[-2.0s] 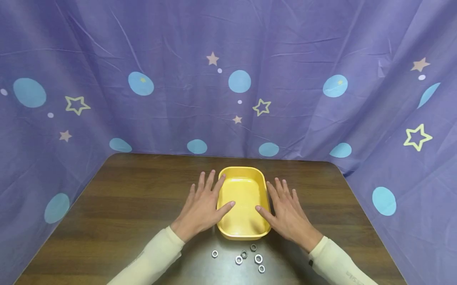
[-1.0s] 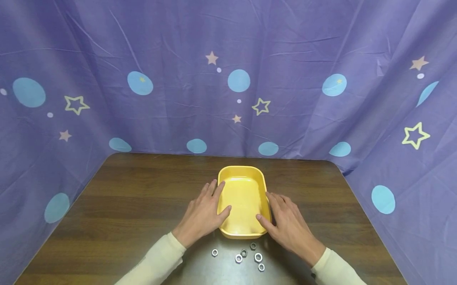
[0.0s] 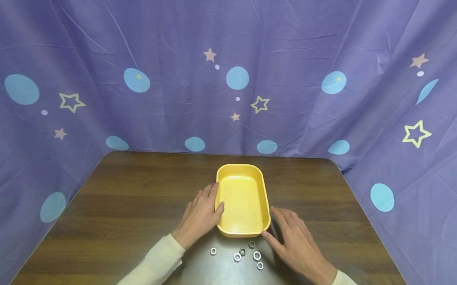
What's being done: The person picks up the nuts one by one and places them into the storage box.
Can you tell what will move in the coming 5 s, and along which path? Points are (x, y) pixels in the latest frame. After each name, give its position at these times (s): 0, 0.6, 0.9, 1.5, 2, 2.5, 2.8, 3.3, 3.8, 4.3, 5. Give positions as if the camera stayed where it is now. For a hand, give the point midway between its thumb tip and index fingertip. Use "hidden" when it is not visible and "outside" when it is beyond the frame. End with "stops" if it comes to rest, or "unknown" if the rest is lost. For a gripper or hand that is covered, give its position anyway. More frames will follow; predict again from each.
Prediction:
silver hex nut: (257, 256) (257, 256) (257, 256) (257, 256) (257, 256) (257, 256) (257, 255) (259, 253) (265, 246) (270, 238) (272, 230)
right hand: (263, 219) (263, 229) (264, 235) (255, 244) (251, 246) (250, 255) (253, 257) (254, 252) (259, 245) (264, 240) (268, 231)

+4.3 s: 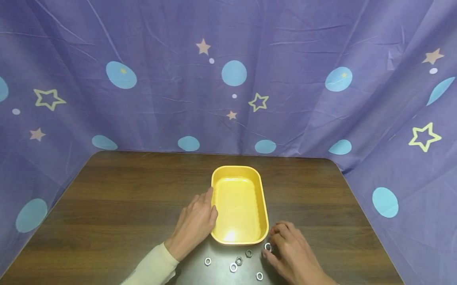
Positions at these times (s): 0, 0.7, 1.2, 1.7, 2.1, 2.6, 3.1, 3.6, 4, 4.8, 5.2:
silver hex nut: (268, 247) (271, 238) (272, 231) (269, 226) (264, 223) (261, 220) (258, 216) (254, 211) (249, 208) (243, 205) (240, 203)
right hand: (263, 249) (266, 240) (267, 233) (264, 228) (260, 224) (257, 222) (255, 216) (251, 212) (246, 209) (240, 207) (237, 205)

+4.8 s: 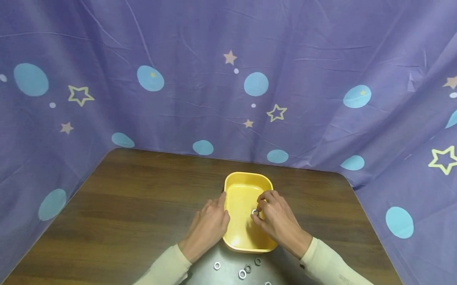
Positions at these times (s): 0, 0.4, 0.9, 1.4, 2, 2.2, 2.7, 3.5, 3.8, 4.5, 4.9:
silver hex nut: (255, 212) (252, 210) (250, 206) (247, 205) (242, 201) (241, 201) (239, 199) (235, 199) stops
right hand: (252, 214) (250, 211) (246, 208) (243, 207) (238, 204) (236, 203) (236, 202) (231, 200) (228, 200) (228, 201) (233, 200)

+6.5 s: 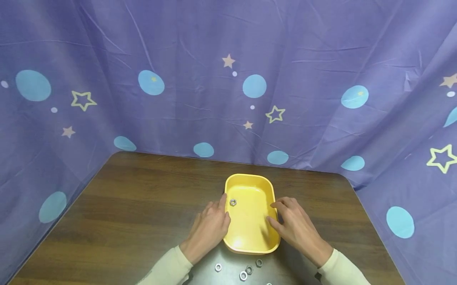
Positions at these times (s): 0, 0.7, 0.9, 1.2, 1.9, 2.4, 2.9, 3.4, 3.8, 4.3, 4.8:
left hand: (221, 203) (221, 203) (221, 203) (221, 202) (220, 208) (217, 214) (217, 220) (218, 227) (218, 233) (217, 241) (216, 251)

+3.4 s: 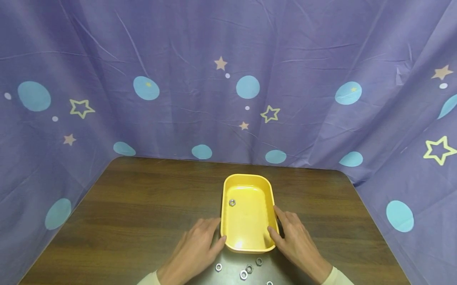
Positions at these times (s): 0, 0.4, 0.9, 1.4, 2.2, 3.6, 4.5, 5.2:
silver hex nut: (218, 267) (218, 267) (218, 267) (218, 267) (218, 267) (212, 254) (215, 237) (223, 226)
left hand: (218, 228) (217, 234) (216, 241) (216, 252) (217, 264) (206, 257) (209, 240) (217, 228)

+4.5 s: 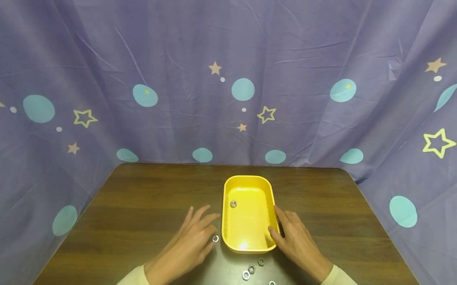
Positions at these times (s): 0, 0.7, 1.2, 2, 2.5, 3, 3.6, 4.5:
silver hex nut: (216, 238) (223, 227) (227, 223) (238, 218) (243, 216) (247, 214) (252, 210) (256, 206)
left hand: (210, 241) (218, 229) (222, 225) (232, 219) (238, 216) (242, 214) (245, 211) (250, 208)

